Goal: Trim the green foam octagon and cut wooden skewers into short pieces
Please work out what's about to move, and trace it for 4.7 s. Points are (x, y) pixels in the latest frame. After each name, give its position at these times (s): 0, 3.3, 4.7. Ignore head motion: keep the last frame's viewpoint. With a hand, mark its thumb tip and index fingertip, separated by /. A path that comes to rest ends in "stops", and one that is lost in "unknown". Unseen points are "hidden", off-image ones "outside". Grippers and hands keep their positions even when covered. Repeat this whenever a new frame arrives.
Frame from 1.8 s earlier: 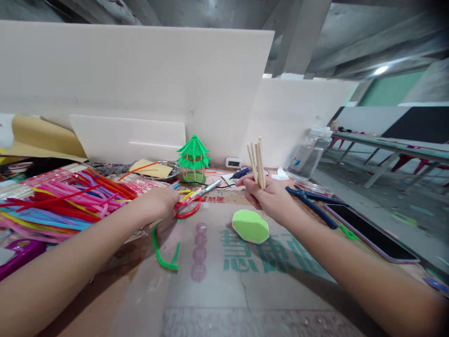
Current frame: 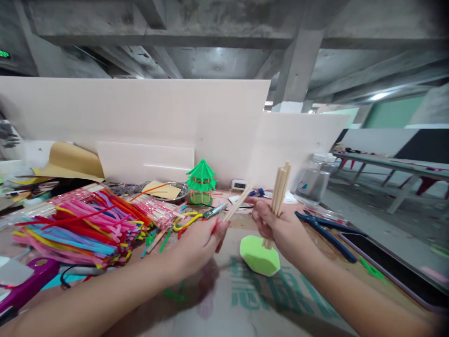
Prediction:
bundle of wooden skewers: (279, 198) (207, 222) (214, 232)
left hand: (228, 225)/(221, 246) (205, 235)/(200, 222) (212, 233)/(214, 232)
right hand: (253, 201)/(242, 206) (249, 283)/(245, 278) (247, 272)/(241, 271)

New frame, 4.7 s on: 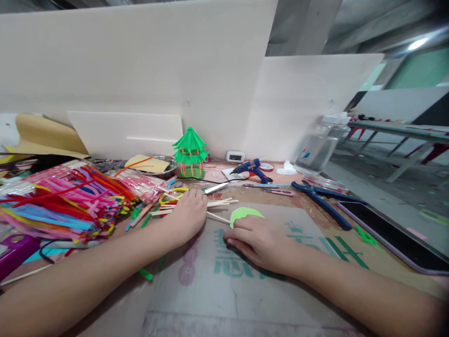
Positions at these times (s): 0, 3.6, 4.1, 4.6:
bundle of wooden skewers: (203, 205) (186, 219) stops
pile of colorful pipe cleaners: (67, 204) (94, 209) (91, 204) (77, 205)
left hand: (200, 206)/(204, 205) (94, 196)/(109, 191) (108, 195)/(100, 203) (124, 207)/(126, 209)

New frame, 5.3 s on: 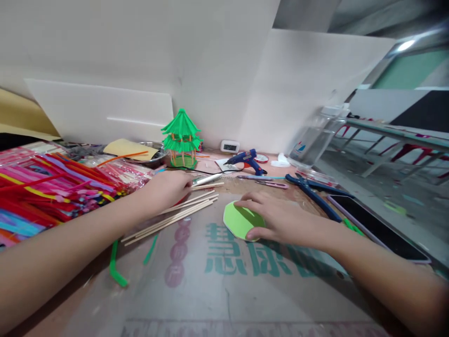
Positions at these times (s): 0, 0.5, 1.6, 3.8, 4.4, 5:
green foam octagon: (242, 219) (246, 222) (246, 223) (254, 231) stops
dark blue pipe cutter: (312, 192) (312, 192) (312, 192) (322, 195) (286, 178) (249, 205)
single wooden skewer: hidden hidden (202, 175) (192, 213) (201, 175) (217, 204)
left hand: (190, 188)/(186, 193) (185, 196)/(183, 194) (198, 185)/(193, 192) (212, 173)/(217, 179) (226, 184)/(217, 195) (223, 215)/(198, 230)
right hand: (247, 237)/(236, 206) (249, 237)/(241, 212) (243, 224)/(240, 208) (309, 191)/(300, 174) (286, 181)/(272, 154) (262, 206)/(235, 181)

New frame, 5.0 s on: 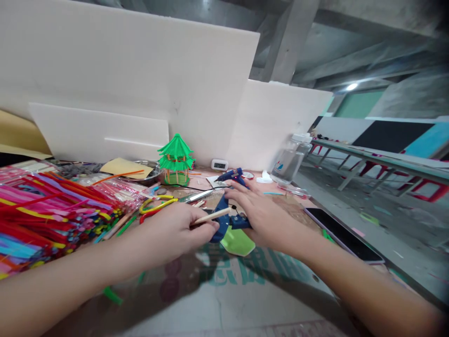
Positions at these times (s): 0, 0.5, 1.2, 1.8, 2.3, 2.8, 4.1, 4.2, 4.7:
green foam octagon: (237, 241) (237, 241) (237, 241) (237, 241) (237, 241) (237, 241) (239, 214) (243, 204) (247, 189)
dark blue pipe cutter: (235, 217) (233, 211) (232, 225) (235, 211) (243, 243) (268, 181) (274, 192) (274, 187) (298, 172)
single wooden skewer: (209, 217) (215, 221) (219, 239) (200, 184) (192, 187) (186, 190) (233, 206) (235, 200) (215, 174)
left hand: (214, 227)/(193, 241) (216, 235)/(198, 242) (212, 247)/(201, 255) (201, 196)/(200, 199) (183, 205)/(181, 214) (192, 195)/(191, 196) (241, 228)/(236, 191) (241, 222)/(239, 183) (235, 195)/(224, 165)
right hand: (247, 218)/(224, 197) (243, 218)/(222, 185) (243, 230)/(212, 205) (246, 220)/(226, 197) (267, 255)/(248, 254) (251, 185)/(250, 176) (256, 197)/(253, 188) (255, 191)/(251, 184) (264, 186)/(259, 173)

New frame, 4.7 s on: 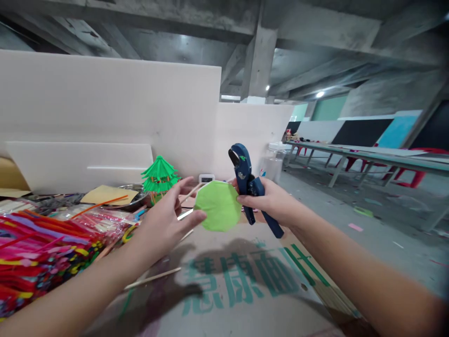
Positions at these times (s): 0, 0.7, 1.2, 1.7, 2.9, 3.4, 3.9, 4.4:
green foam octagon: (217, 206) (214, 248) stops
dark blue pipe cutter: (251, 187) (245, 198) (231, 208) (219, 225) (219, 241) (219, 230) (217, 234) (223, 240)
single wooden skewer: (189, 195) (195, 225) (178, 195) (198, 221) (203, 240) (206, 229) (204, 232) (213, 241)
left hand: (208, 213)/(199, 184) (201, 227)/(193, 235) (178, 203)/(180, 216) (190, 230)/(202, 232) (186, 246)/(191, 265) (187, 239)/(192, 252) (191, 243)/(200, 253) (192, 254)/(197, 270)
right hand: (237, 200)/(232, 188) (235, 207)/(233, 198) (219, 215)/(218, 205) (226, 236)/(211, 210) (229, 242)/(214, 219) (229, 243)/(212, 221) (226, 243)/(207, 218) (231, 243)/(220, 234)

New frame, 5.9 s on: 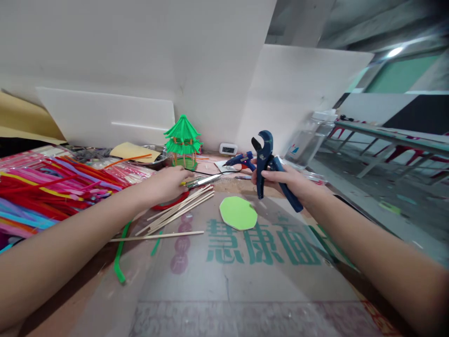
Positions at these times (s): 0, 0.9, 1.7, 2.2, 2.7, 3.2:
dark blue pipe cutter: (271, 169) (259, 179) (255, 202) (257, 195) (238, 210) (248, 191)
single wooden skewer: hidden (223, 166) (248, 197) (251, 192) (227, 213) (241, 193)
left hand: (189, 188)/(194, 181) (216, 172)/(219, 180) (215, 200)/(233, 211) (222, 202)/(237, 210) (245, 228)/(242, 192) (237, 210)/(240, 182)
right hand: (260, 172)/(253, 163) (252, 192)/(254, 162) (258, 210)/(251, 178) (266, 203)/(254, 182) (256, 205)/(248, 186) (266, 190)/(260, 169)

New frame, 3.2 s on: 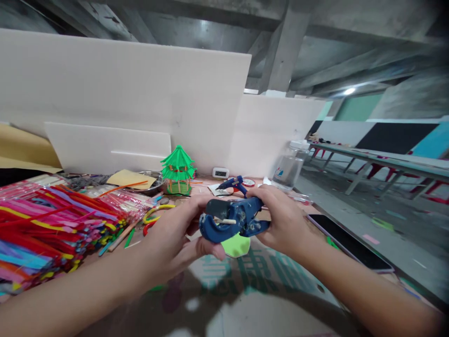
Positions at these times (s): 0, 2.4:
dark blue pipe cutter: (236, 218) (277, 167)
left hand: (225, 238)/(226, 212) (238, 207)/(237, 200)
right hand: (253, 215)/(245, 197) (265, 177)/(253, 179)

